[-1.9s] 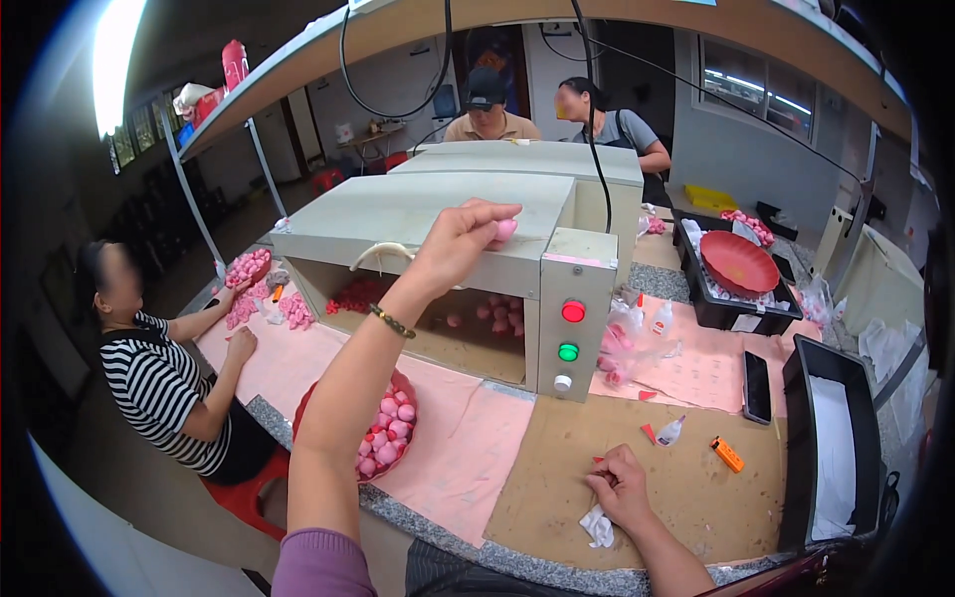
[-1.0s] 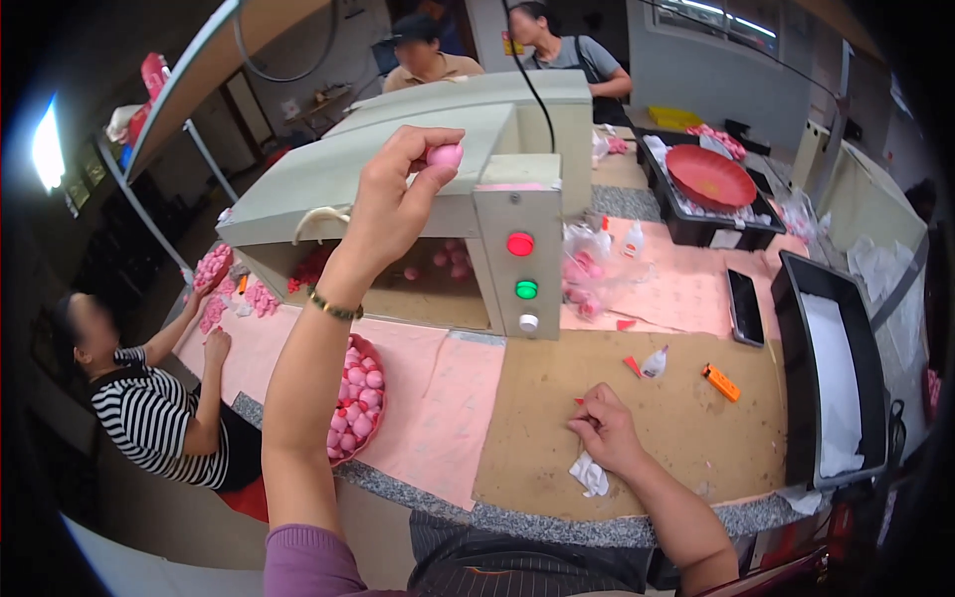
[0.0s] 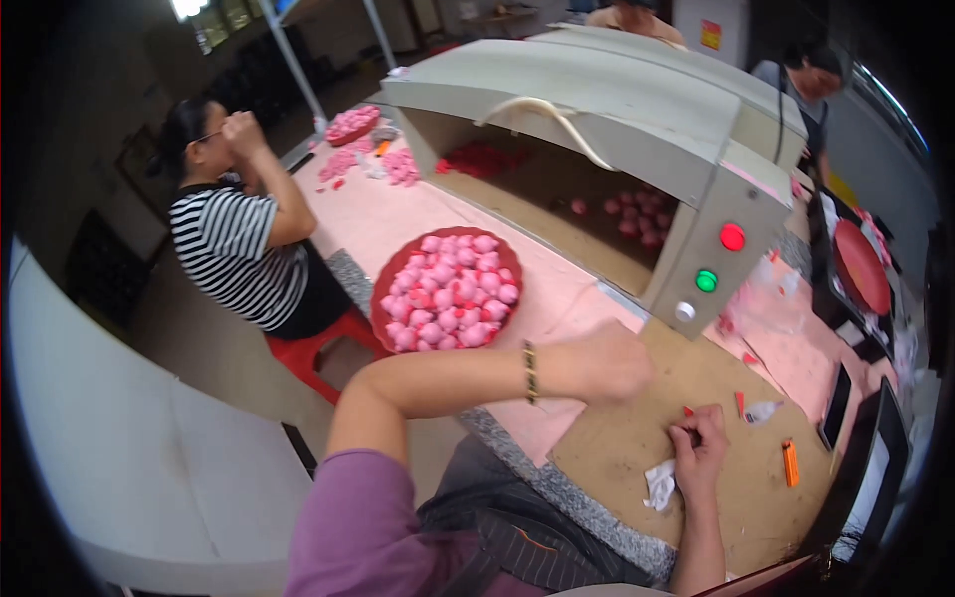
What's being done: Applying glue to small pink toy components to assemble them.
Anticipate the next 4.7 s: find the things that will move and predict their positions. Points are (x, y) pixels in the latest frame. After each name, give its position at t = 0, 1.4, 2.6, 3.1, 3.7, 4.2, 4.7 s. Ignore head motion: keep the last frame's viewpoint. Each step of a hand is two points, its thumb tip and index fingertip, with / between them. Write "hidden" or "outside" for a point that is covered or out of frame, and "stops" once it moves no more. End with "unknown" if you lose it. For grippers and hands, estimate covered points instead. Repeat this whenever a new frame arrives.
pink toy with red cap: (579, 206) (670, 358) (704, 418) (706, 416) (701, 419) stops
left hand: (627, 380)/(621, 373) (659, 353)/(678, 341) (697, 397)/(710, 408) (695, 409)/(697, 418) (693, 392)/(696, 423) (696, 389)/(699, 418) (695, 397)/(704, 419)
right hand: (680, 433)/(685, 432) (690, 432)/(697, 422) (699, 430)/(712, 409) (715, 422)/(704, 413) (714, 419)/(695, 416) (709, 421)/(696, 419) (679, 438)/(708, 407)

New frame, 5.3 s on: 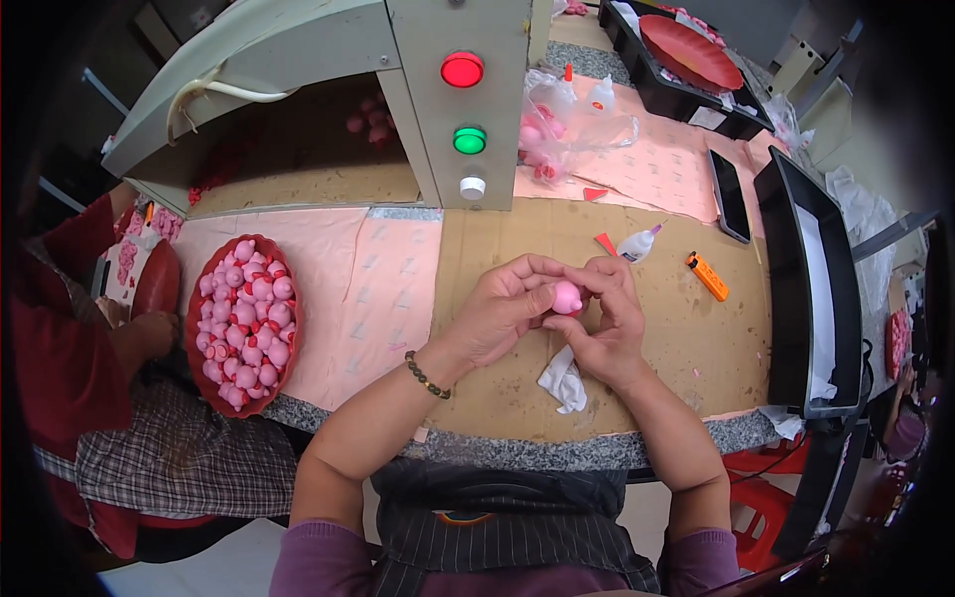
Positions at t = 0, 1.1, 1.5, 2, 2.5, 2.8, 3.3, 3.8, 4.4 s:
left hand: (548, 282)/(562, 277) (560, 311)/(561, 270) (564, 310)/(562, 272) (559, 303)/(553, 272) (560, 309)/(557, 279) (558, 295)/(560, 270) (552, 287)/(560, 279) (554, 291)/(561, 286) (551, 304)/(558, 282)
right hand: (553, 317)/(567, 273) (571, 291)/(568, 269) (574, 289)/(564, 274) (563, 305)/(561, 283) (561, 312)/(562, 290) (554, 322)/(561, 281) (553, 329)/(560, 276) (556, 320)/(561, 284) (549, 323)/(563, 278)

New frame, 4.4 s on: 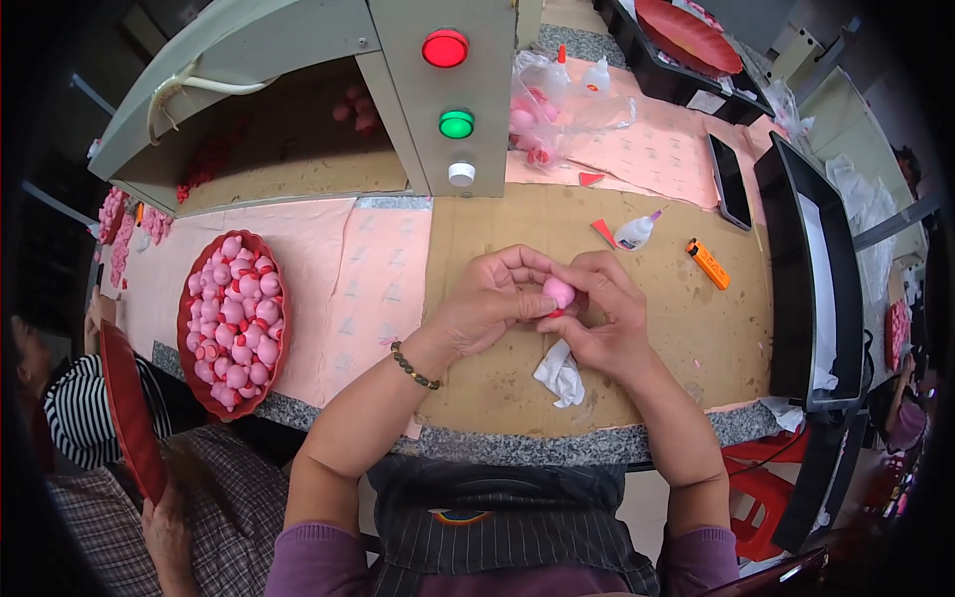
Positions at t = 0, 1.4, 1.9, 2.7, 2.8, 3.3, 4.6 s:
pink toy with red cap: (558, 294) (530, 261) (543, 277) (542, 287) stops
small red triangular scraper: hidden (550, 266) (569, 272) (563, 273) (562, 284) (553, 295) (581, 272)
left hand: (548, 295)/(555, 272) (520, 246)/(545, 244) (533, 261)/(554, 261) (536, 272)/(556, 271) (538, 272)/(558, 271) (539, 275)/(560, 274) (556, 314)/(557, 274)
right hand: (546, 316)/(560, 268) (563, 268)/(557, 264) (576, 278)/(569, 277) (578, 289)/(573, 285) (581, 290)/(576, 283) (579, 284)/(570, 284) (594, 271)/(586, 267)

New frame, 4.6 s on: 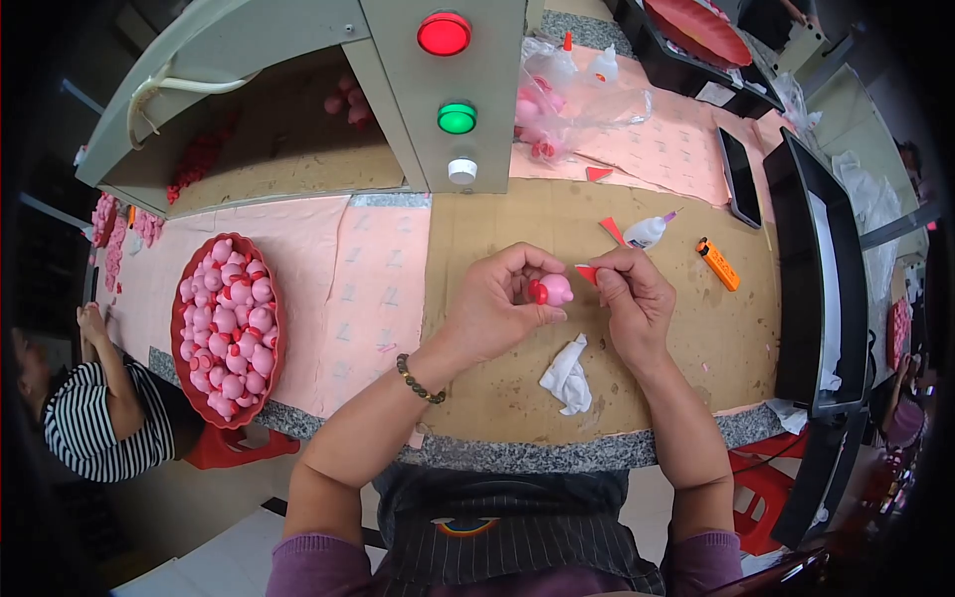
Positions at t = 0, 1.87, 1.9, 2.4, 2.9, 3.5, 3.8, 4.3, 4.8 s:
pink toy with red cap: (551, 290) (550, 285) (550, 286) (554, 286) (553, 290) (552, 290) (570, 279) (577, 306) (573, 311)
left hand: (561, 316)/(562, 275) (565, 310)/(558, 271) (566, 310)/(559, 269) (558, 303)/(559, 270) (557, 310)/(561, 273) (559, 310)/(561, 283) (553, 295)/(565, 260) (563, 318)/(573, 292) (561, 315)/(563, 301)
right hand: (601, 272)/(593, 268) (596, 266)/(595, 255) (596, 266)/(595, 255) (597, 273)/(594, 271) (590, 270)/(584, 268) (586, 283)/(583, 286) (571, 294)/(572, 276) (563, 337)/(581, 285) (559, 330)/(577, 289)

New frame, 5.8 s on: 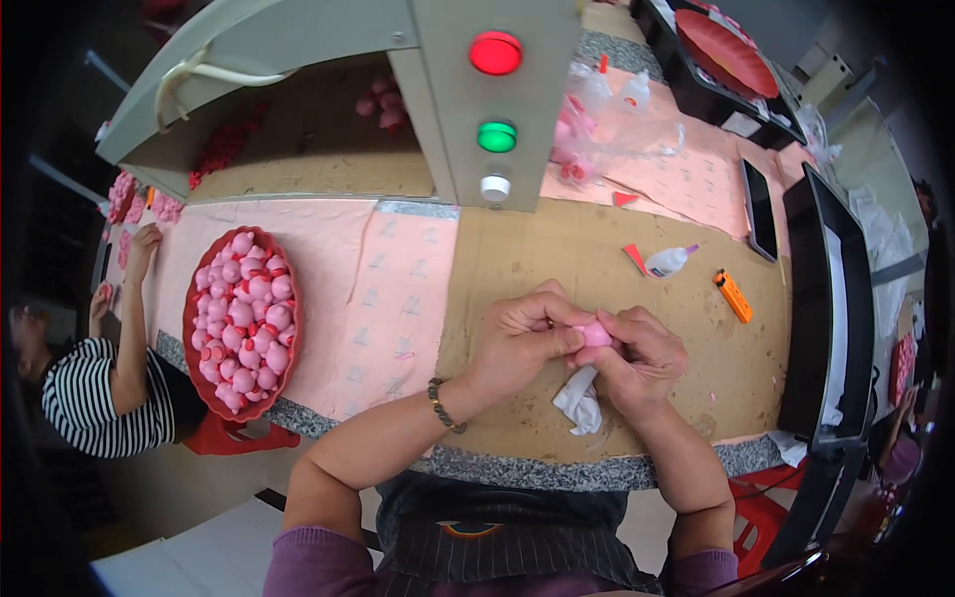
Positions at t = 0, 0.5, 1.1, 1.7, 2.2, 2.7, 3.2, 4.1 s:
pink toy with red cap: (592, 334) (607, 327) (612, 323) (589, 313) (588, 331) (581, 328) hidden hidden
left hand: (578, 335)/(584, 327) (598, 327)/(600, 329) (605, 321)/(606, 322) (576, 309)/(586, 299) (570, 315)/(579, 311) (576, 316)/(586, 301) (358, 277)/(372, 258) (373, 106)/(369, 115)
right hand: (579, 352)/(597, 318) (602, 340)/(613, 313) (609, 335)/(618, 306) (581, 330)/(596, 297) (579, 344)/(591, 316) (575, 338)/(583, 327) (577, 334)/(570, 307) (568, 337)/(576, 335)

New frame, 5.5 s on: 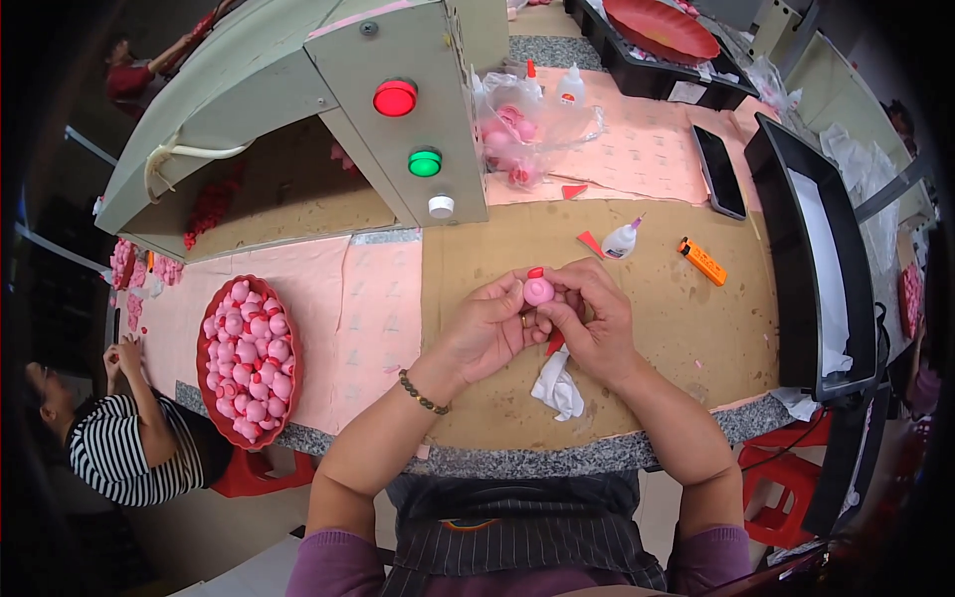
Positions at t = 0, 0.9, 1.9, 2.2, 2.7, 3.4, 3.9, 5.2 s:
pink toy with red cap: (537, 288) (530, 283) (513, 281) (513, 282) (521, 290) (513, 310) (530, 302) (513, 290)
small glue bottle with purple tip: (621, 239) (621, 239) (632, 235) (618, 244) (591, 275) (578, 303) (590, 296) (633, 245)
left hand: (519, 280)/(542, 275) (533, 303)/(528, 266) (529, 303)/(526, 261) (530, 300)/(525, 262) (536, 311)/(534, 277) (545, 323)/(534, 289) (543, 323)/(553, 287) (485, 258)/(521, 268)
right hand: (549, 303)/(548, 274) (550, 305)/(548, 297) (619, 248)/(624, 233) (606, 255)/(611, 240) (577, 292)/(582, 271) (550, 320)/(550, 301) (560, 309)/(563, 292) (606, 258)/(617, 240)

